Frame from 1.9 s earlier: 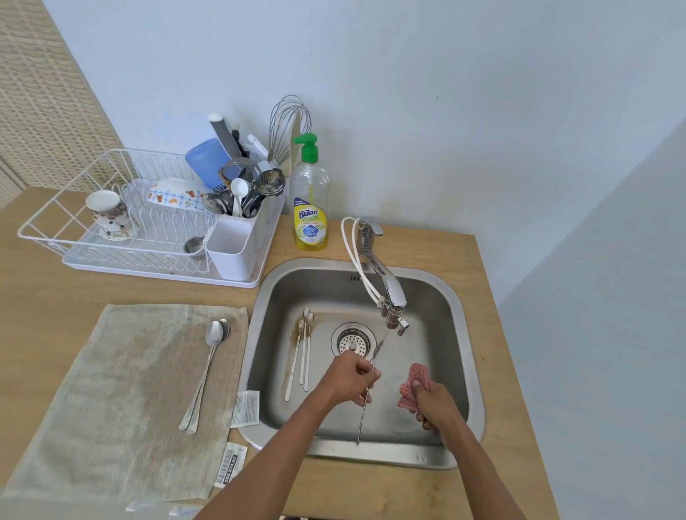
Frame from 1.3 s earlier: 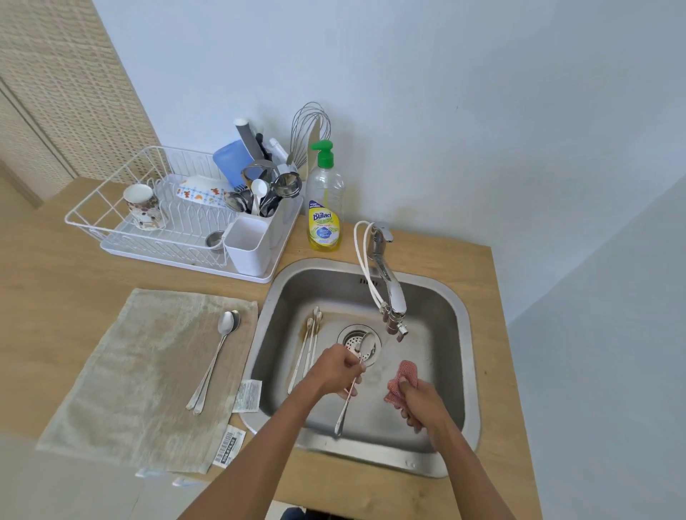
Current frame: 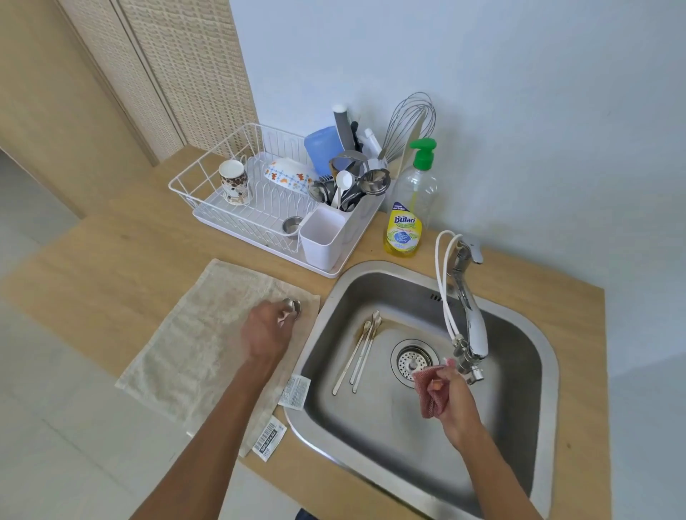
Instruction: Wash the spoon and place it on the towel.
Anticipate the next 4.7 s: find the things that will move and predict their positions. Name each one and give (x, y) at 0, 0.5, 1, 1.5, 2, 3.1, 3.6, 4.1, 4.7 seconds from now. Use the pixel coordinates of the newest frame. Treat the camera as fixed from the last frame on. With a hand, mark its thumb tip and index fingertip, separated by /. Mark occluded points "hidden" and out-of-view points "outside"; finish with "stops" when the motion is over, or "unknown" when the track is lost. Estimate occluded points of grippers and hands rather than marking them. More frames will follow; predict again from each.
pink sponge cloth: (430, 389) (428, 385) (429, 388) (427, 387) (434, 387) (436, 380) stops
large metal spoon: (277, 330) (267, 344) stops
long thin spoon: (352, 357) (352, 357) (353, 354) (356, 356) (374, 400) (411, 391) (409, 381) (419, 385) (421, 383)
left hand: (291, 312)/(290, 313) (358, 336)/(355, 341) (356, 340)/(352, 341) (363, 347)/(364, 350) (402, 375)/(400, 385) (421, 386)/(400, 404) (411, 378)/(399, 401) (417, 390)/(404, 413) (418, 389)/(414, 415)
right hand: (435, 375)/(436, 369) (436, 369)/(437, 367) (435, 376)/(437, 373) (438, 371)/(436, 371) (462, 373)/(439, 365) (438, 383)/(429, 376) (447, 369)/(434, 373) (444, 370)/(431, 370) (445, 364)/(434, 361)

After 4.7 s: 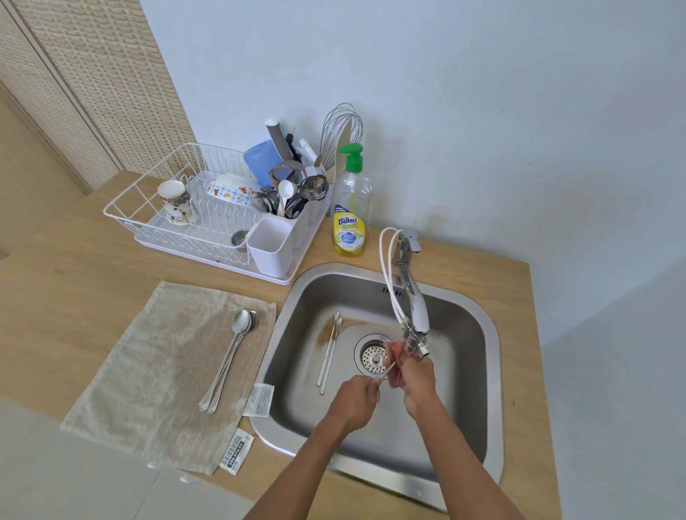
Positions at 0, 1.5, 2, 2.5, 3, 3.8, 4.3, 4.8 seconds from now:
pink sponge cloth: (394, 361) (399, 358) (398, 361) (401, 366) (423, 392) (416, 396) (418, 397) (422, 399)
long thin spoon: (384, 373) (392, 348) (396, 353) (391, 342) (392, 351) (386, 408) (396, 364) (390, 334)
left hand: (377, 376)/(376, 401) (390, 341)/(396, 345) (389, 336)/(387, 333) (396, 342)/(396, 339) (398, 349)/(400, 350) (398, 398)/(395, 408) (402, 371)/(404, 359) (391, 340)/(393, 331)
right hand: (400, 349)/(390, 348) (404, 355)/(394, 372) (402, 357)/(394, 374) (406, 366)/(397, 380) (427, 393)/(414, 401) (420, 399)/(409, 411) (420, 399)/(403, 409) (424, 400)/(408, 406)

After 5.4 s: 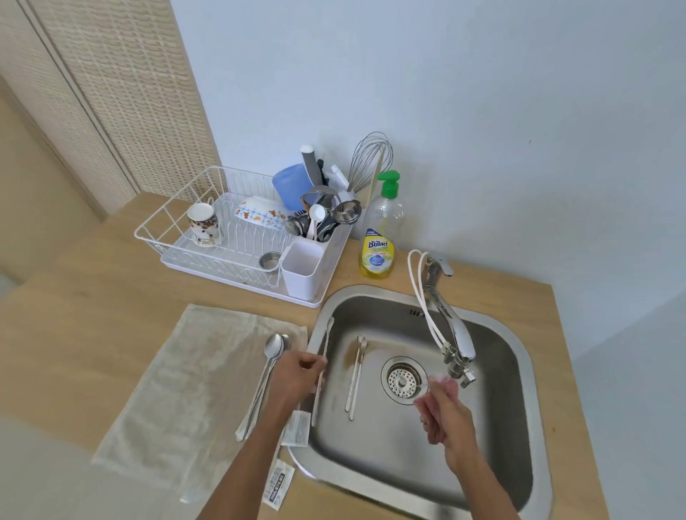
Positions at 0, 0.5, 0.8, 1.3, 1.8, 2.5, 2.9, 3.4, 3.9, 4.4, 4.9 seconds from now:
pink sponge cloth: (434, 406) (421, 398) (425, 401) (429, 398) (427, 405) (430, 402) (435, 393) (428, 400) (424, 386) (431, 375) (436, 393)
long thin spoon: (322, 371) (262, 395) stops
long thin spoon: (354, 374) (354, 374) (354, 374) (354, 374) (352, 363) (356, 356) (385, 396) (401, 414) (396, 400) (401, 387) (412, 408)
left hand: (323, 361)/(327, 368) (264, 374)/(264, 370) (311, 358)/(310, 356) (353, 366)/(350, 370) (353, 366)/(346, 366) (359, 358)/(357, 357) (397, 390)/(396, 398) (399, 412)/(386, 438) (395, 394)/(376, 413) (402, 382)/(379, 399) (409, 403)/(392, 422)
right hand: (426, 382)/(421, 404) (424, 386)/(426, 395) (428, 383)/(427, 389) (429, 372)/(428, 403) (422, 386)/(420, 412) (434, 392)/(433, 398) (463, 375)/(444, 372) (449, 383)/(420, 383) (417, 389)/(409, 393) (430, 380)/(423, 382) (431, 394)/(423, 388)

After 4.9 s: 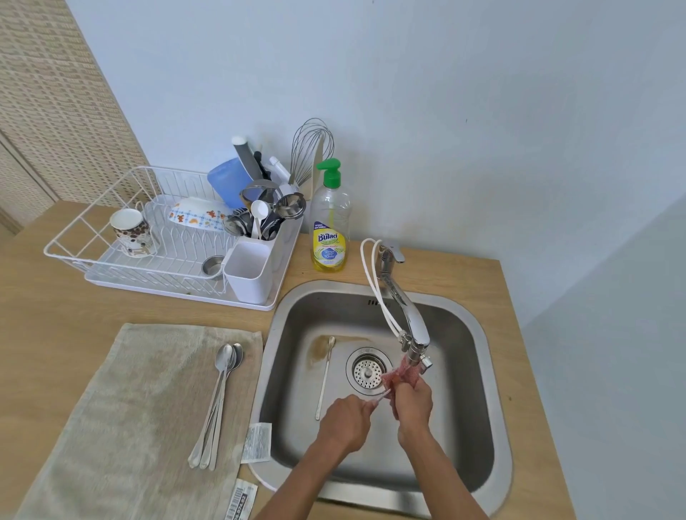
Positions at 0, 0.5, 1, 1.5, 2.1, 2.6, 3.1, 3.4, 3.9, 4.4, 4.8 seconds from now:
pink sponge cloth: (400, 381) (403, 379) (390, 372) (402, 373) (405, 387) (410, 385) (428, 400) (428, 403) (421, 403) (428, 400) (434, 397)
long thin spoon: (377, 400) (377, 402) (376, 409) (385, 372) (385, 366) (374, 346) (403, 407) (401, 411) (390, 428) (400, 376) (392, 354)
left hand: (373, 395)/(359, 417) (363, 409)/(365, 438) (374, 424)/(380, 452) (372, 366)/(379, 373) (377, 345)/(380, 352) (367, 331)/(365, 332) (404, 381)/(411, 385) (403, 380)/(412, 385) (397, 399)/(406, 401) (404, 361)/(403, 358) (392, 340)/(393, 336)
right hand: (394, 383)/(387, 378) (407, 368)/(398, 366) (389, 371)/(374, 375) (399, 371)/(384, 367) (404, 388)/(400, 403) (406, 384)/(404, 401) (427, 397)/(416, 409) (428, 399)/(415, 408) (417, 393)/(407, 403) (423, 387)/(414, 398) (429, 384)/(421, 393)

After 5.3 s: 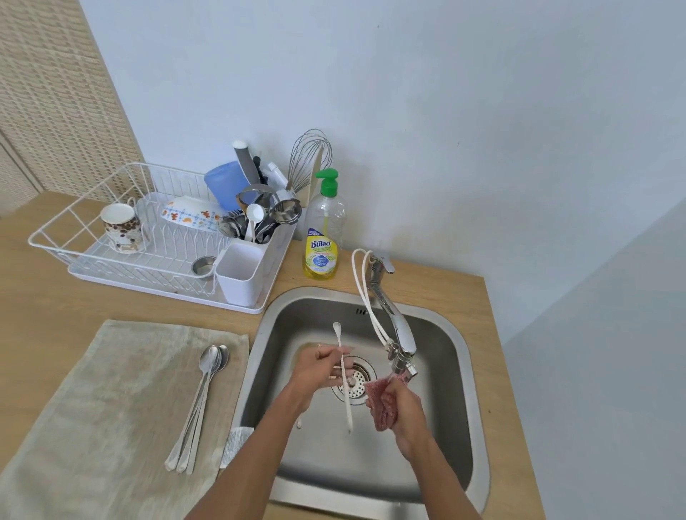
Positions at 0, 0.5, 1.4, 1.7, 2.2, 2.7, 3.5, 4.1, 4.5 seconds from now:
pink sponge cloth: (382, 401) (386, 396) (387, 392) (386, 396) hidden hidden (374, 401) (389, 413) (382, 411)
long thin spoon: (344, 377) (344, 415) (349, 419) (329, 418) (270, 393) (195, 393) stops
long thin spoon: (304, 399) (304, 399) (304, 399) (304, 399) (304, 399) (304, 399) (304, 399) (312, 378) (324, 385)
left hand: (340, 352)/(350, 354) (360, 397)/(357, 414) (350, 413)/(355, 443) (330, 420)/(329, 436) (275, 398)/(268, 415) (205, 384)/(199, 394) (306, 382)/(307, 385) (314, 383)/(308, 384) (324, 388)/(323, 389)
right hand: (387, 391)/(374, 391) (390, 373)/(370, 379) (381, 370)/(373, 378) (390, 369)/(377, 382) (385, 370)/(380, 397) (381, 378)/(384, 407) (378, 368)/(370, 381) (391, 394)/(385, 394) (383, 386)/(374, 395)

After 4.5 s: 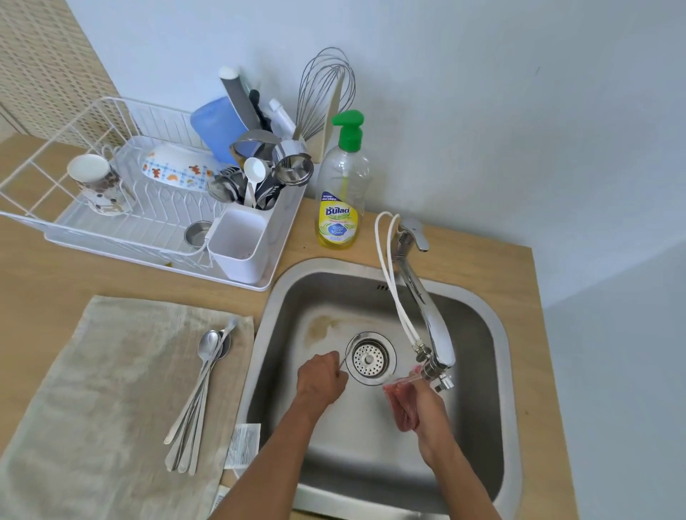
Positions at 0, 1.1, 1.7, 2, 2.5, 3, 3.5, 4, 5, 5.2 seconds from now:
pink sponge cloth: (402, 402) (419, 406) (397, 393) (392, 385) (409, 370) (407, 380) (406, 382) (409, 391) (395, 387) (398, 391)
long thin spoon: (339, 370) (376, 417) (364, 425) (355, 397) (367, 391) (375, 400) (380, 411) (389, 426) (376, 430) (381, 434)
left hand: (339, 370)/(338, 370) (387, 404)/(382, 411) (371, 421)/(366, 433) (355, 388)/(345, 387) (358, 390)/(361, 403) (360, 402)/(367, 423) (362, 426)/(366, 453) (373, 443)/(375, 473) (367, 441)/(372, 473) (375, 457)/(386, 466)
right hand: (405, 376)/(393, 382) (424, 387)/(415, 394) (399, 390)/(386, 385) (399, 393)/(388, 396) (418, 379)/(403, 374) (409, 372)/(396, 374) (410, 355)/(398, 374) (412, 366)/(399, 378) (392, 380)/(378, 379) (393, 379)/(382, 384)

